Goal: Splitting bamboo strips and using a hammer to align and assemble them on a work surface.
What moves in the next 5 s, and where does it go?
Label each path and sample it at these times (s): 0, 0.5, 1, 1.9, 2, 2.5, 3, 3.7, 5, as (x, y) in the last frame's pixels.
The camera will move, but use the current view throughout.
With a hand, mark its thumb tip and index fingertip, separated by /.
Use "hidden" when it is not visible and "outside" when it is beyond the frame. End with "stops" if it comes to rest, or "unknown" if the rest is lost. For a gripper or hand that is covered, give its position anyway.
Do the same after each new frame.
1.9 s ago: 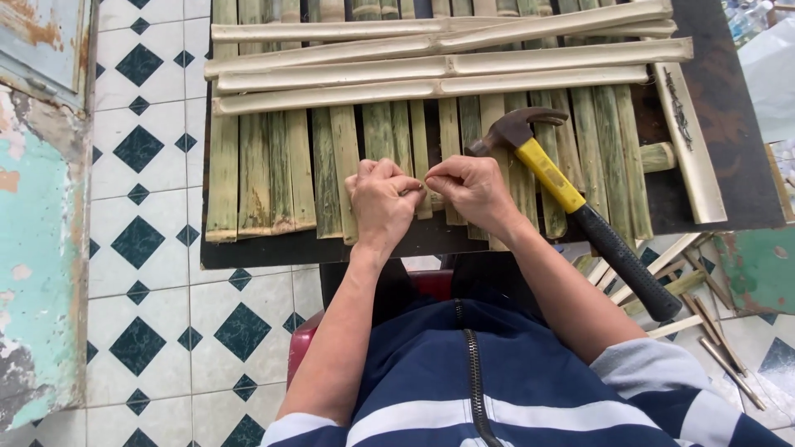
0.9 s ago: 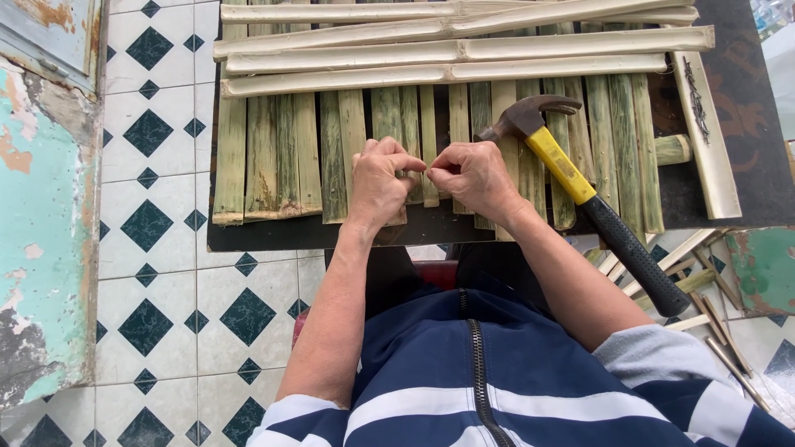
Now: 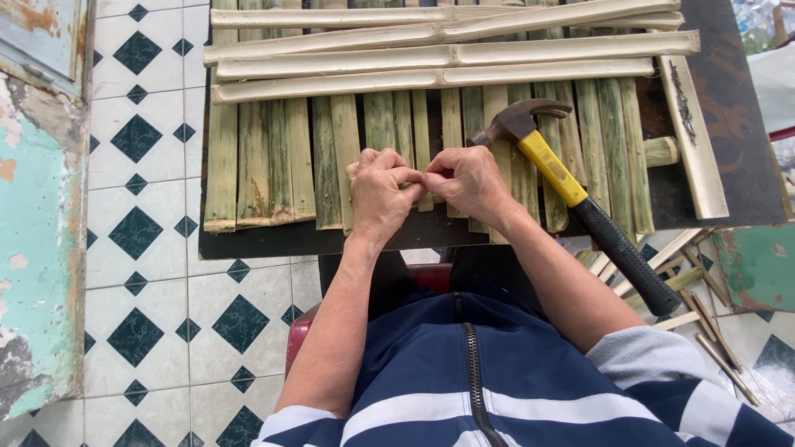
claw hammer with yellow and black handle: (569, 190) (569, 190) (574, 191) (541, 217) stops
right hand: (424, 176)/(426, 180) (469, 161)/(465, 163) (551, 206)/(584, 186) (532, 236)/(542, 199) (529, 233)/(539, 199) (527, 228)/(529, 199) stops

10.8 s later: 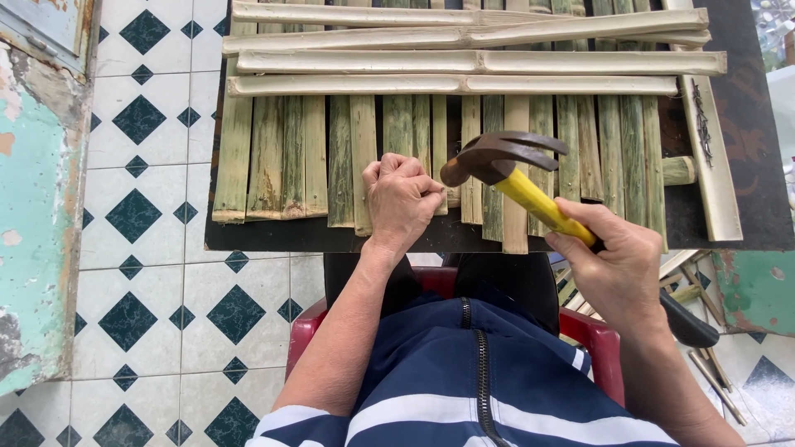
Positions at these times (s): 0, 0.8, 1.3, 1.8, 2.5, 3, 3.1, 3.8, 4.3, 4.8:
claw hammer with yellow and black handle: (565, 226) (567, 237) (553, 245) (563, 235) (560, 236) (561, 238) (564, 238) (566, 235) (565, 236) (576, 232)
left hand: (442, 191)/(441, 195) (440, 189)/(441, 195) (439, 192)/(443, 194) (444, 194)/(441, 190) (441, 190)/(442, 192) (443, 189)/(441, 194) (440, 188)/(442, 193) (443, 192)/(440, 194) (426, 189)/(438, 187) (464, 38)/outside
right hand: (547, 232)/(556, 202) (543, 240)/(548, 208) (525, 247)/(523, 223) (538, 238)/(537, 212) (534, 233)/(515, 198) (534, 234)/(518, 198) (537, 232)/(519, 196) (536, 231)/(521, 193) (534, 236)/(519, 194) (548, 237)/(544, 190)

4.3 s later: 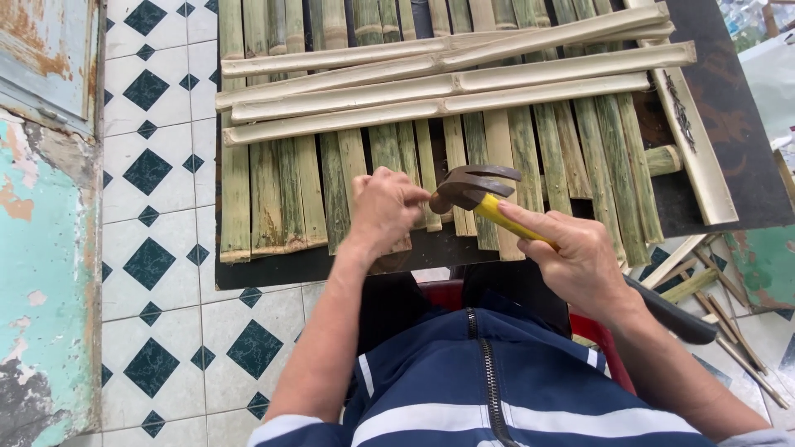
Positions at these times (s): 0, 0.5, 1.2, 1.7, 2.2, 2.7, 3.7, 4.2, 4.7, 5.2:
pale split bamboo strip: (439, 107) (435, 107) (433, 167) stops
pale split bamboo strip: (457, 83) (454, 83) (453, 137) stops
pale split bamboo strip: (443, 61) (440, 61) (438, 118) stops
pale split bamboo strip: (443, 45) (441, 43) (439, 98) stops
left hand: (419, 208)/(429, 205) (435, 66)/(417, 29) (425, 141)/(414, 99) (430, 217)/(442, 155) (435, 216)/(440, 201) (434, 215)/(439, 200) (432, 202)/(431, 151) (426, 200)/(432, 124) (430, 201)/(432, 128) (422, 203)/(432, 131)
right hand: (524, 242)/(503, 205) (538, 242)/(526, 199) (537, 249)/(527, 210) (530, 239)/(515, 201) (523, 237)/(508, 203) (519, 237)/(502, 201) (520, 239)/(508, 203) (512, 240)/(494, 208) stops

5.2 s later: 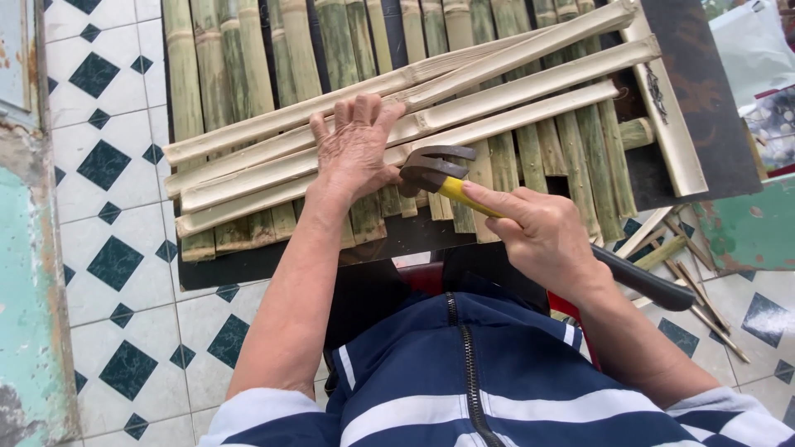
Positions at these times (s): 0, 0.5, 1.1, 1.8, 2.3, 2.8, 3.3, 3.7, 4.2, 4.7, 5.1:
claw hammer with yellow and black handle: (525, 217) (525, 215) (546, 215) (561, 180) (577, 186) (577, 186) (551, 184) (542, 200) (524, 211) (521, 210) (518, 215)
left hand: (396, 188)/(402, 111) (400, 183)/(400, 114) (405, 181)/(404, 108) (406, 183)/(401, 110) (409, 184)/(403, 112) (411, 184)/(403, 111) (408, 178)/(400, 110) (404, 179)/(395, 95) (411, 177)/(396, 90) (411, 175)/(395, 90) (406, 169)/(396, 91)
right hand: (494, 218)/(468, 188) (501, 221)/(488, 177) (520, 218)/(517, 178) (515, 175)/(520, 145) unknown

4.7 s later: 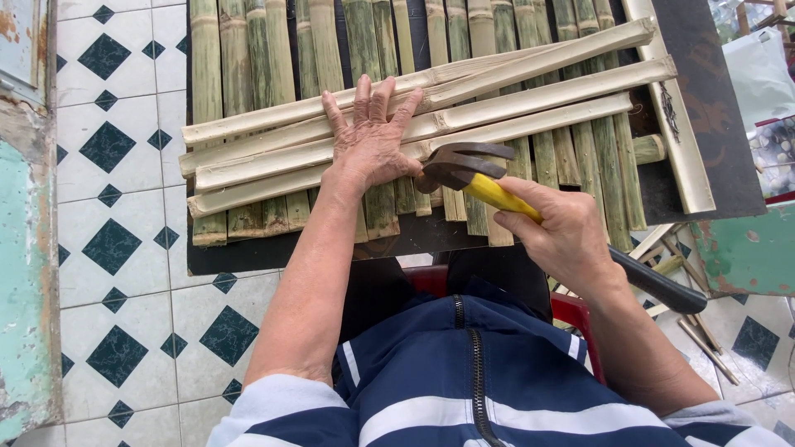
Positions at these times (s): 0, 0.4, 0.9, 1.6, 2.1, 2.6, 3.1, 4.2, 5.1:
right hand: (496, 215)/(499, 179) (489, 217)/(488, 185) (491, 216)/(488, 181) (490, 214)/(485, 185) (492, 215)/(486, 189) (498, 211)/(496, 177) (505, 206)/(504, 163) (499, 205)/(496, 161) (493, 210)/(485, 177)

